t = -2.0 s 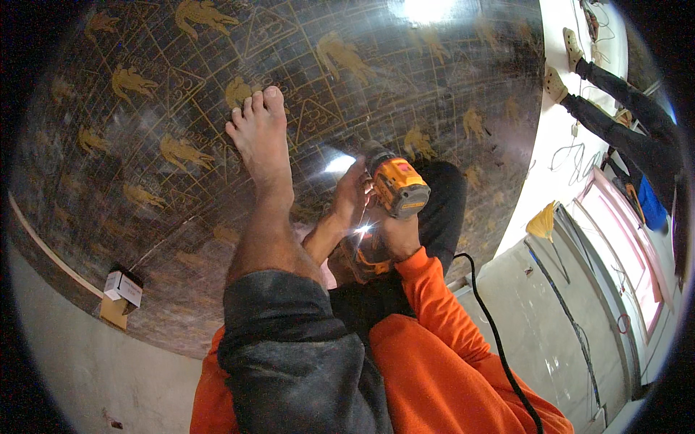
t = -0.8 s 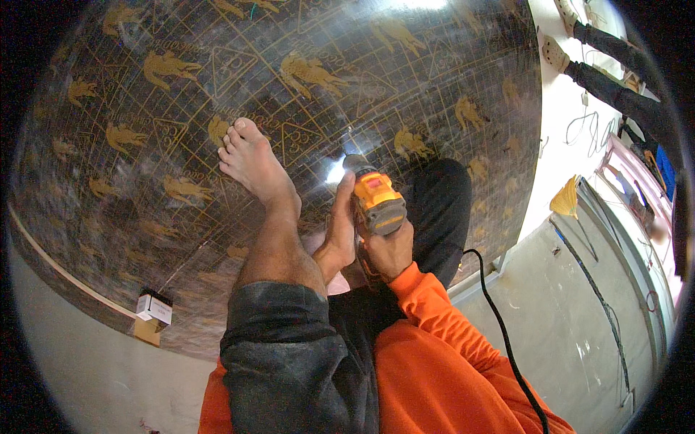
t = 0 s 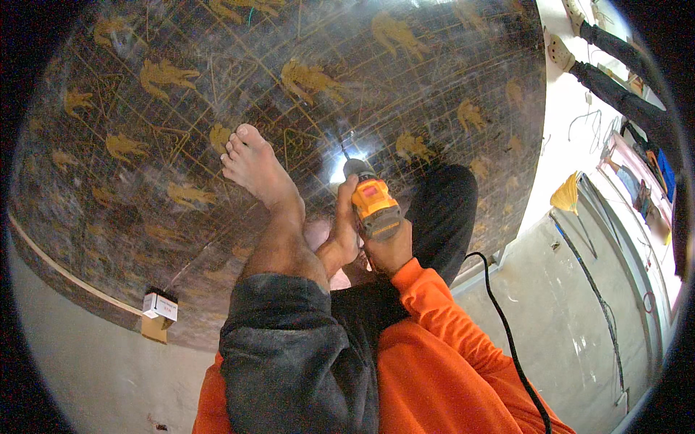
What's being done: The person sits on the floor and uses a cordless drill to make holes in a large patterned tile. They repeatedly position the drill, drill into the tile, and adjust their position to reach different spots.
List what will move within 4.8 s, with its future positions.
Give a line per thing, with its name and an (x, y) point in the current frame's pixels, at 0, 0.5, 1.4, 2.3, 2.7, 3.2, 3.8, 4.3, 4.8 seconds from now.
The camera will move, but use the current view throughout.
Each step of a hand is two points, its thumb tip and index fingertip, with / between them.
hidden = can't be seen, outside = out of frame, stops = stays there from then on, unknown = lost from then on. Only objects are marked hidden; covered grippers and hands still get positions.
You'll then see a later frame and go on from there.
orange and black cordless drill: (374, 204) (371, 197) (424, 209) (458, 263) (458, 262) (475, 295) (467, 293) (428, 289) (386, 280)
left hand: (249, 138)/(241, 131) (250, 140)/(242, 132) (254, 136)/(246, 128) (295, 128)/(273, 130) (298, 124)/(277, 116) (131, 184)/(132, 169) (217, 255)/(199, 246) (236, 262)/(222, 255) (215, 335)/(205, 329)
right hand: (356, 229)/(369, 211) (353, 220)/(366, 204) (406, 222)/(411, 200) (452, 267)/(457, 243) (425, 274)/(433, 266) (459, 301)/(467, 276) (449, 301)/(456, 267) (418, 297)/(409, 266) (374, 294)/(360, 278)

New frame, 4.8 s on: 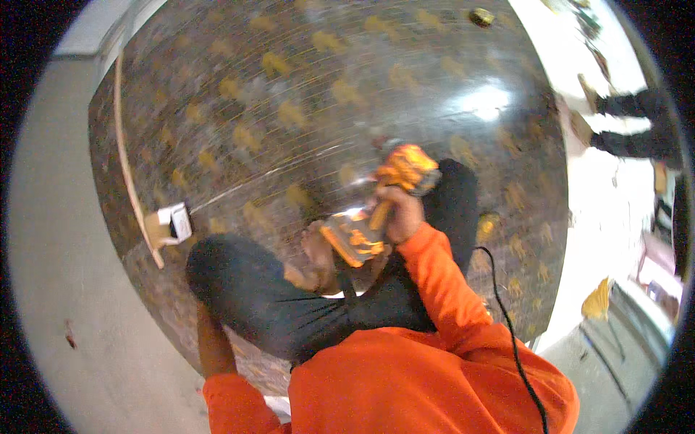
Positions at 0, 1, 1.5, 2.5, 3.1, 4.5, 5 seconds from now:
orange and black cordless drill: (394, 184) (404, 183) (488, 228) (569, 321) (476, 253) (442, 234) (440, 231)
left hand: (212, 253)/(208, 245) (225, 206)/(224, 195) (332, 127)/(340, 113) (314, 41)/(323, 43) (396, 179)/(406, 178) (404, 189)/(414, 190) (405, 185)/(416, 188)
right hand: (382, 191)/(375, 181) (387, 192)/(386, 174) (468, 224)/(477, 204) (537, 318)/(560, 295) (481, 274)/(482, 215) (456, 227)/(445, 200) (451, 223)/(439, 192)

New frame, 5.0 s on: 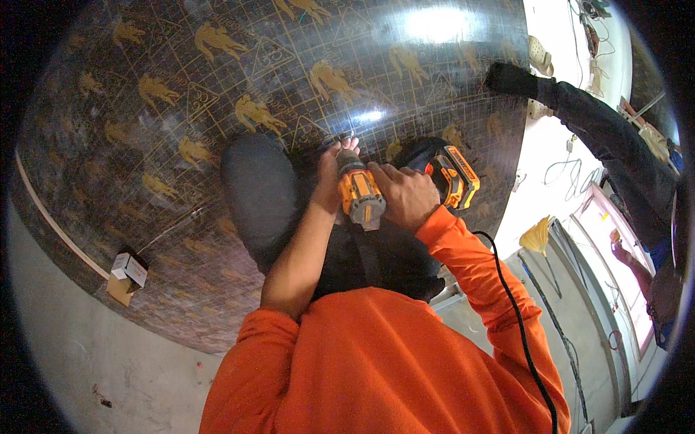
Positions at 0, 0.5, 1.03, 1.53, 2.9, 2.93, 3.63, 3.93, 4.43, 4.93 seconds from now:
orange and black cordless drill: (371, 191) (371, 188) (371, 185) (373, 189) (369, 193) (369, 193) (367, 188) (368, 189) (359, 190) (347, 185)
left hand: (340, 138)/(351, 139) (340, 139)/(348, 139) (337, 154)/(356, 158) (341, 164)/(360, 167) (339, 166)/(359, 169) (339, 165)/(359, 169) (337, 161)/(355, 163) (337, 162)/(354, 163) (329, 162)/(354, 163) (322, 161)/(346, 163)
right hand: (382, 191)/(373, 163) (379, 185)/(370, 160) (380, 186)/(373, 161) (386, 191)/(374, 163) (383, 193)/(371, 165) (383, 193)/(371, 165) (378, 190)/(373, 165) (381, 189)/(372, 162) (375, 187)/(367, 173) (359, 184)/(360, 173)

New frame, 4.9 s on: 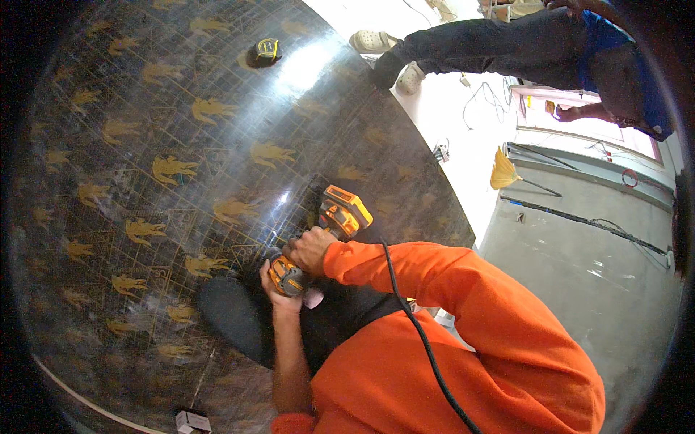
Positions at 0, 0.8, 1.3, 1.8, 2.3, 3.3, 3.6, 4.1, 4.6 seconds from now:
orange and black cordless drill: (293, 268) (304, 267) stops
left hand: (263, 264)/(281, 252) (272, 263)/(288, 252) (268, 258)/(285, 249) (272, 259)/(288, 248) stops
right hand: (300, 262)/(296, 253) (314, 261)/(297, 246) (313, 258)/(295, 243) (313, 252)/(294, 240) (312, 252)/(295, 241) (311, 250)/(282, 240) (309, 249)/(275, 241) (310, 253)/(279, 245) (312, 257)/(283, 246)

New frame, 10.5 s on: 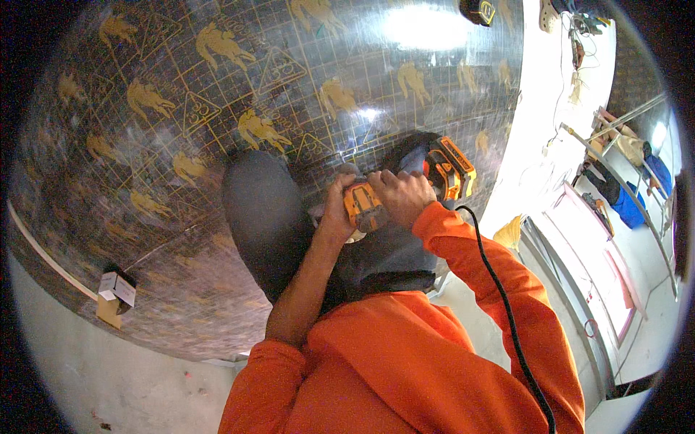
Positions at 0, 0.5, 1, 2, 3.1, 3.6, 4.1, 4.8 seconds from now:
orange and black cordless drill: (372, 201) (376, 197) (370, 198) (372, 199) (370, 200) (404, 228) (445, 222) (424, 272)
left hand: (344, 177)/(358, 176) (355, 169)/(371, 172) (353, 169)/(370, 172) (348, 170)/(368, 174) (334, 147)/(344, 155) (344, 142)/(339, 143) (316, 135)/(316, 121) (250, 333)/(243, 320)
right hand: (382, 199)/(375, 176) (386, 193)/(368, 163) (383, 195)/(361, 167) (384, 197)/(365, 167) (382, 202)/(362, 176) (410, 227)/(401, 205) (437, 239)/(461, 202) (408, 284)/(423, 265)

